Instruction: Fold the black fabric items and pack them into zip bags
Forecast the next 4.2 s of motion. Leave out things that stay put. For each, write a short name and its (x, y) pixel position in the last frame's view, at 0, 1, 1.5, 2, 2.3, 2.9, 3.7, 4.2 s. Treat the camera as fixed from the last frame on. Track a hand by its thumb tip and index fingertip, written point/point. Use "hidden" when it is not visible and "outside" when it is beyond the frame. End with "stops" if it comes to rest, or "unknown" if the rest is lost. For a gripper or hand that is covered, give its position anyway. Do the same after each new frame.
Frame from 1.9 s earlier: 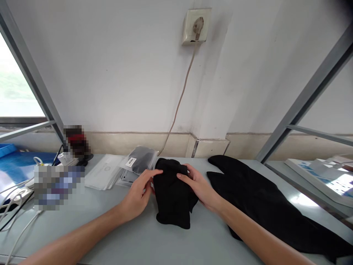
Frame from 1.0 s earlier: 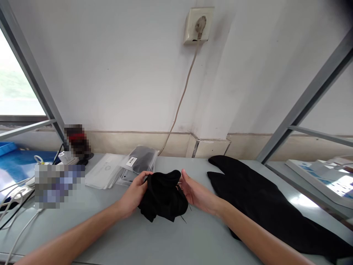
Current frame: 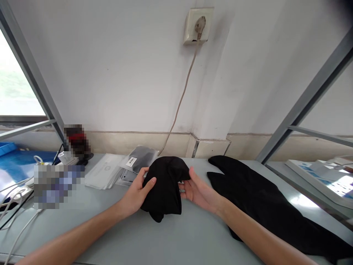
black fabric piece: (165, 187) (168, 188) (183, 194) (185, 185) (185, 185) (186, 187) (188, 185) (188, 211)
left hand: (156, 177)/(156, 172) (164, 199)/(161, 164) (132, 158)/(135, 162) (117, 165)/(112, 167) (110, 164)/(109, 166) (114, 163)/(109, 162) (128, 158)/(126, 161) unknown
right hand: (186, 167)/(170, 173) (177, 177)/(173, 181) (179, 173)/(178, 172) (183, 169)/(184, 169) (183, 168)/(184, 169) (183, 168)/(185, 169) (187, 165)/(186, 163) (177, 181)/(173, 171)

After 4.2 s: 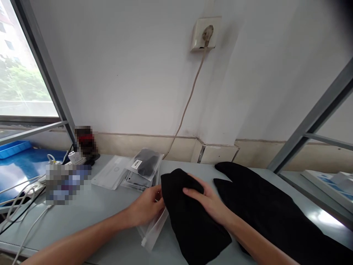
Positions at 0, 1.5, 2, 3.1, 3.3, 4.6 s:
black fabric piece: (193, 217) (180, 222) (188, 230) (184, 200) (187, 207) (191, 220)
frosted zip bag with ROCKBROS logo: hidden (160, 183) (168, 194) (158, 180) (161, 186) (164, 198)
right hand: (183, 186)/(178, 175) (174, 190)/(167, 184) (173, 198)/(166, 200) (181, 178)/(179, 178) (179, 183)/(174, 178) (175, 196)/(168, 201)

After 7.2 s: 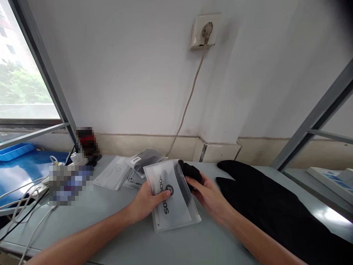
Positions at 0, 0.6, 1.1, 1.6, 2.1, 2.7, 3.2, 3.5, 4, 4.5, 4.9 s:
black fabric piece: (186, 181) (186, 183) (180, 212) (178, 189) (182, 188) (177, 200) (175, 199) (172, 203) (168, 199) (165, 191) (171, 193)
frosted zip bag with ROCKBROS logo: (172, 195) (172, 196) (177, 209) (168, 186) (174, 195) (173, 200) (177, 196) (174, 199) (171, 193) (163, 184) (169, 186)
left hand: (172, 190)/(171, 184) (172, 191)/(171, 184) (179, 202)/(177, 193) (167, 180)/(163, 176) (174, 191)/(169, 181) (165, 180)/(170, 189) (175, 195)/(174, 188) (174, 194)/(172, 190) (171, 187)/(168, 182) (161, 176)/(162, 176) (160, 174)/(164, 173)
right hand: (185, 175)/(183, 171) (180, 184)/(182, 180) (179, 210)/(175, 201) (179, 186)/(173, 179) (186, 173)/(189, 173) (177, 192)/(168, 186) (180, 189)/(171, 183) (179, 193)/(170, 185) (185, 182)/(169, 185) (178, 190)/(173, 178) (182, 180)/(182, 189)

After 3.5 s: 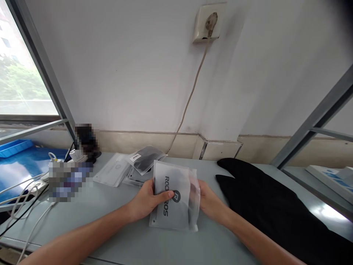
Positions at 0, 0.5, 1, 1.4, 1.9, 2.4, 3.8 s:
black fabric piece: (172, 200) (168, 196) (165, 189) (171, 190) (171, 185) (187, 219) (188, 237)
frosted zip bag with ROCKBROS logo: (174, 197) (171, 191) (163, 181) (169, 184) (172, 182) (186, 215) (183, 234)
left hand: (174, 192)/(172, 187) (171, 185)/(168, 180) (161, 173)/(162, 173) (160, 172)/(164, 171) (158, 169)/(154, 175) (167, 179)/(174, 187) (174, 191)/(168, 200)
right hand: (179, 190)/(170, 182) (185, 180)/(169, 183) (178, 188)/(173, 175) (183, 178)/(182, 186) (189, 168)/(191, 171) (185, 175)/(192, 184) (173, 192)/(179, 202)

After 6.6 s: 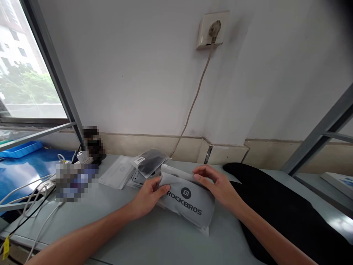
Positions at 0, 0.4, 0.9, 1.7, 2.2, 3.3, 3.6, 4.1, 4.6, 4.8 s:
black fabric piece: (186, 202) (186, 212) (177, 203) (179, 190) (176, 211) (193, 207) (215, 219) stops
frosted zip bag with ROCKBROS logo: (186, 198) (187, 209) (180, 203) (181, 191) (179, 211) (196, 207) (204, 213) stops
filled zip bag with barcode label: (150, 162) (150, 162) (150, 162) (150, 162) (150, 162) (150, 162) (154, 162) (170, 176) (184, 201) (189, 222)
left hand: (173, 185)/(172, 189) (167, 177)/(164, 177) (173, 187)/(173, 186) (175, 193)/(175, 186) (173, 188)/(173, 189) (165, 178)/(166, 193) (157, 172)/(154, 159) (166, 186)/(169, 181) (190, 242)/(195, 210) (173, 188)/(174, 175)
right hand: (194, 174)/(195, 174) (187, 201)/(180, 201) (181, 191)/(177, 194) (182, 198)/(174, 189) (182, 195)/(175, 198) (193, 174)/(193, 179) (199, 176)/(201, 168) (188, 178)/(185, 188) (190, 176)/(196, 178) (185, 188)/(187, 184)

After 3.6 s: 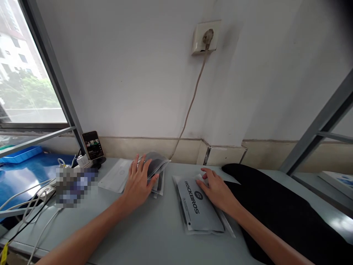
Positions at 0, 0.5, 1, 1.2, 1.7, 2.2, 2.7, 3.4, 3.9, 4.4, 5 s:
black fabric piece: (200, 206) (200, 206) (200, 206) (200, 206) (200, 206) (200, 206) (200, 206) (200, 206) (200, 206) (201, 195) (170, 180)
frosted zip bag with ROCKBROS logo: (202, 205) (202, 205) (202, 205) (202, 205) (202, 205) (202, 205) (202, 205) (202, 205) (202, 205) (202, 193) (170, 179)
filled zip bag with barcode label: (153, 165) (169, 179) (183, 203) (188, 224) (182, 238) (181, 232) (163, 200) (174, 183) (145, 170) (151, 174) (153, 178)
left hand: (157, 175)/(153, 162) (166, 189)/(168, 184) (190, 244)/(194, 212) (172, 190)/(173, 178) (180, 201)/(175, 203) (170, 186)/(168, 189) (153, 164)/(151, 166) (167, 180)/(162, 169) (143, 161)/(141, 157) (149, 167)/(147, 159) (151, 165)/(148, 162)
right hand: (198, 178)/(200, 170) (187, 180)/(185, 190) (189, 178)/(195, 180) (184, 191)/(186, 186) (177, 199)/(182, 206) (179, 195)/(187, 207) (184, 192)/(191, 202) (188, 184)/(182, 190) (195, 184)/(206, 183) (204, 171)/(207, 175) (175, 167)/(175, 170)

